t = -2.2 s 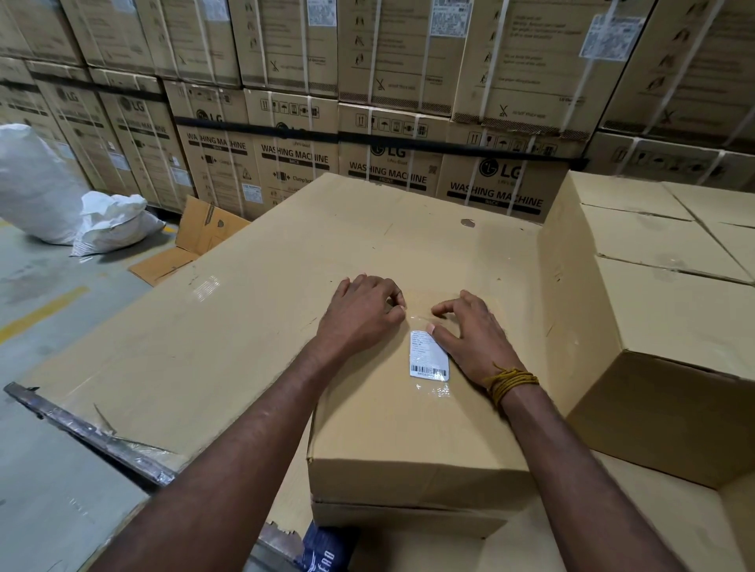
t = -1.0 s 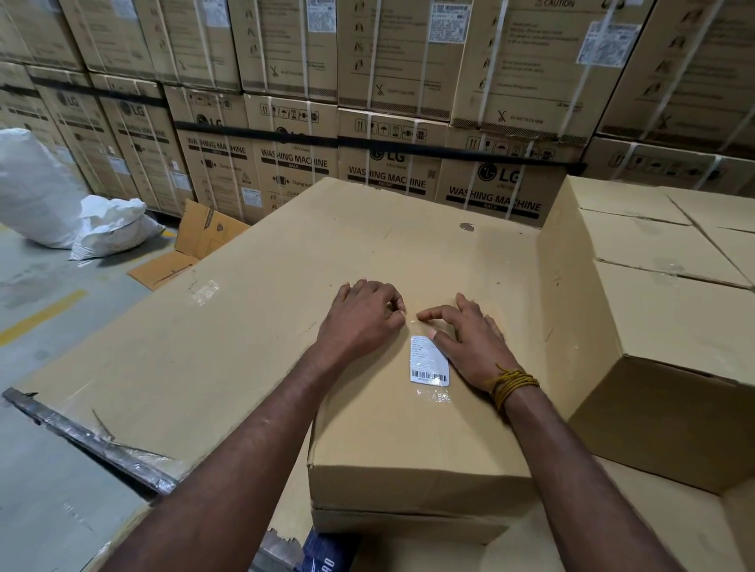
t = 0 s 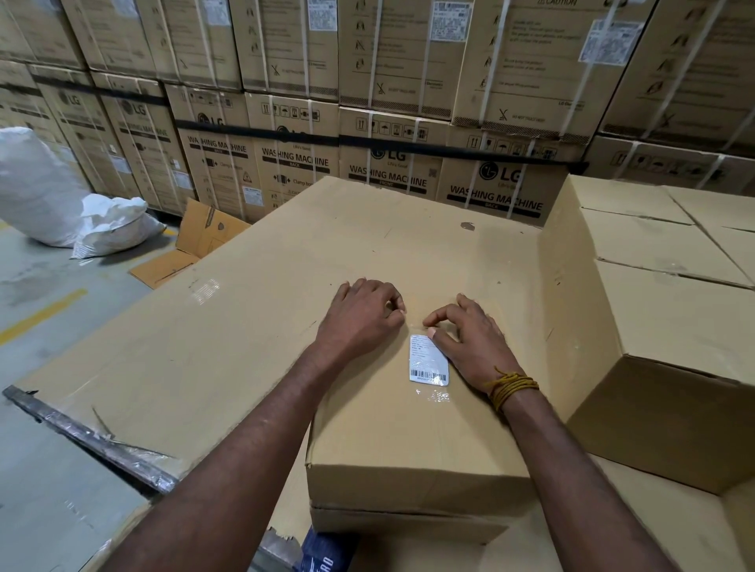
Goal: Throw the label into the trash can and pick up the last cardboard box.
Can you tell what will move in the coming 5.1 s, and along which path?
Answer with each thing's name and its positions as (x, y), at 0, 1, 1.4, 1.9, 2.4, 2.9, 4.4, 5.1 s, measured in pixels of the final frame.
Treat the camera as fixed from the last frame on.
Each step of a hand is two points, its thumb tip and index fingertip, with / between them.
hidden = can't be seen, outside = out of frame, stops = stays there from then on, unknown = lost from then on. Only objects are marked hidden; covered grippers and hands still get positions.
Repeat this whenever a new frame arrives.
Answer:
right hand: (430, 328)/(424, 321) (433, 328)/(413, 319) (432, 328)/(422, 321) (436, 332)/(436, 330) (436, 336)/(443, 330) (434, 337)/(438, 317) (427, 329)/(426, 316) (439, 325)/(434, 326)

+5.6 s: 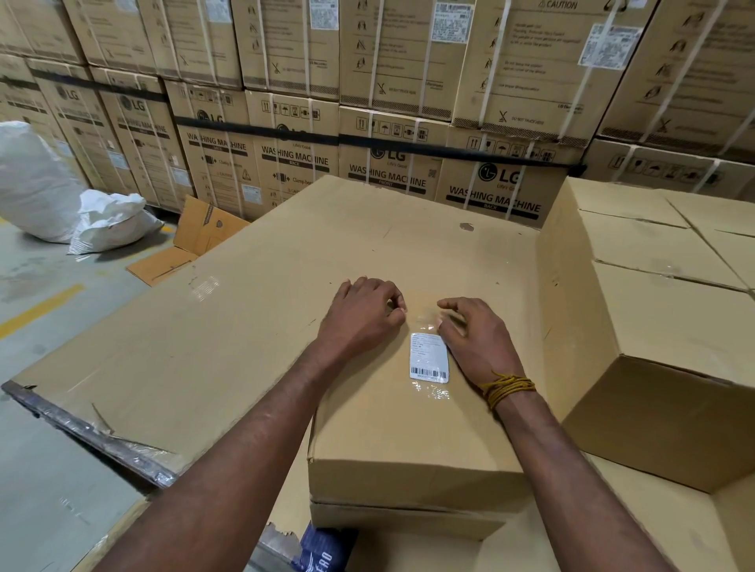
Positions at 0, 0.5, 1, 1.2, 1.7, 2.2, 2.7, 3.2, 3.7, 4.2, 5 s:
white barcode label with clear tape: (428, 357) (429, 355) (431, 353) (431, 351) (431, 349) (433, 350) (437, 345) (398, 295) (395, 292) (396, 302) (395, 303)
left hand: (397, 306)/(400, 306) (397, 305)/(400, 306) (396, 306)/(399, 306) (397, 306)/(399, 306) (395, 309)/(398, 308) (427, 364)/(413, 371) (428, 337)/(422, 348) (390, 291)/(393, 284) (385, 286)/(409, 285) (405, 295)/(414, 287) (396, 297)/(413, 292)
right hand: (442, 319)/(438, 305) (446, 318)/(442, 318) (434, 324)/(443, 292) (435, 324)/(446, 285) (436, 323)/(436, 303) (437, 323)/(444, 295) (442, 317)/(447, 291) (413, 343)/(424, 314) (385, 383)/(412, 332) (370, 404)/(409, 349) (373, 360)/(409, 322)

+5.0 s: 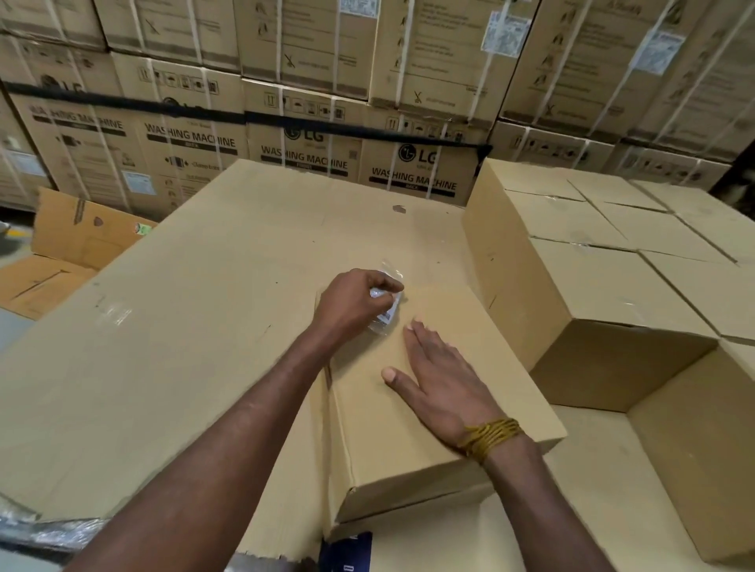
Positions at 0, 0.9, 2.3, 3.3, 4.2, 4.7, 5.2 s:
right hand: (387, 367)/(406, 320) (384, 391)/(398, 337) (406, 434)/(416, 366) (414, 422)/(430, 359) (382, 377)/(402, 327) (383, 379)/(402, 328) (386, 368)/(406, 322)

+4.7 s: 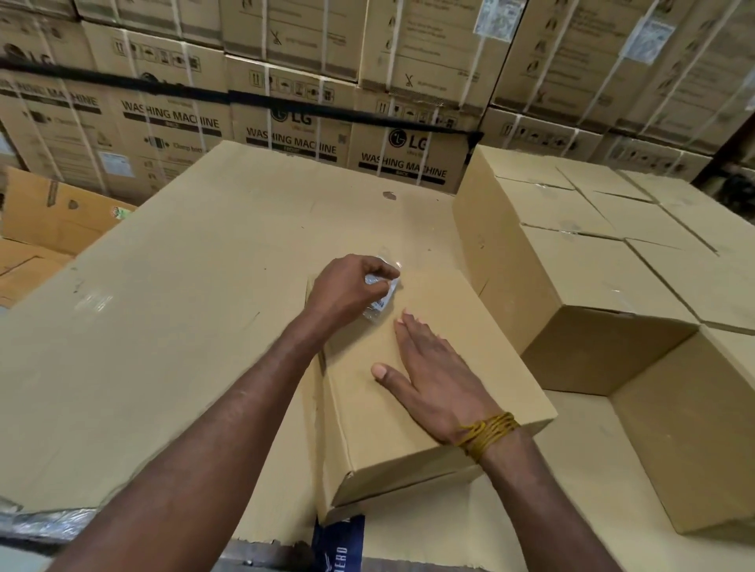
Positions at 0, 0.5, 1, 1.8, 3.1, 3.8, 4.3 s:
right hand: (377, 364)/(396, 314) (380, 354)/(399, 307) (388, 342)/(406, 300) (393, 407)/(405, 341) (381, 344)/(400, 303) (378, 367)/(398, 314) (385, 349)/(407, 305)

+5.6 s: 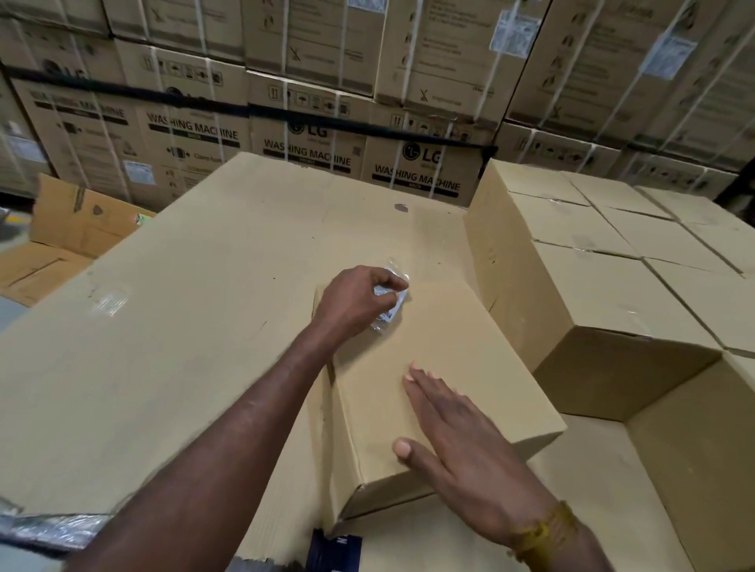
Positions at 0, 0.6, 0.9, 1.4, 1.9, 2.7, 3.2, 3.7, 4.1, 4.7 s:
white barcode label with clear tape: (390, 300) (392, 299) (388, 301) (390, 301) (388, 299) (389, 342) (419, 408) (547, 455) (657, 458) (693, 426)
stack of two plain cardboard boxes: (426, 397) (426, 397) (426, 397) (426, 397) (426, 391) (432, 392) (448, 426) (567, 491) (667, 499) (724, 473)
left hand: (386, 295)/(405, 284) (387, 294)/(406, 284) (387, 292)/(404, 282) (389, 292)/(406, 282) (389, 291)/(405, 282) (386, 341)/(407, 326) (419, 407)/(437, 385) (546, 453)/(573, 448) (667, 459)/(680, 447) (692, 424)/(712, 416)
right hand: (398, 441)/(402, 368) (409, 434)/(408, 367) (382, 363)/(404, 317) (402, 344)/(422, 306) (471, 320)/(487, 298) (483, 372)/(489, 338) (512, 397)/(513, 359) (640, 525)/(637, 470) (738, 531)/(725, 481) outside

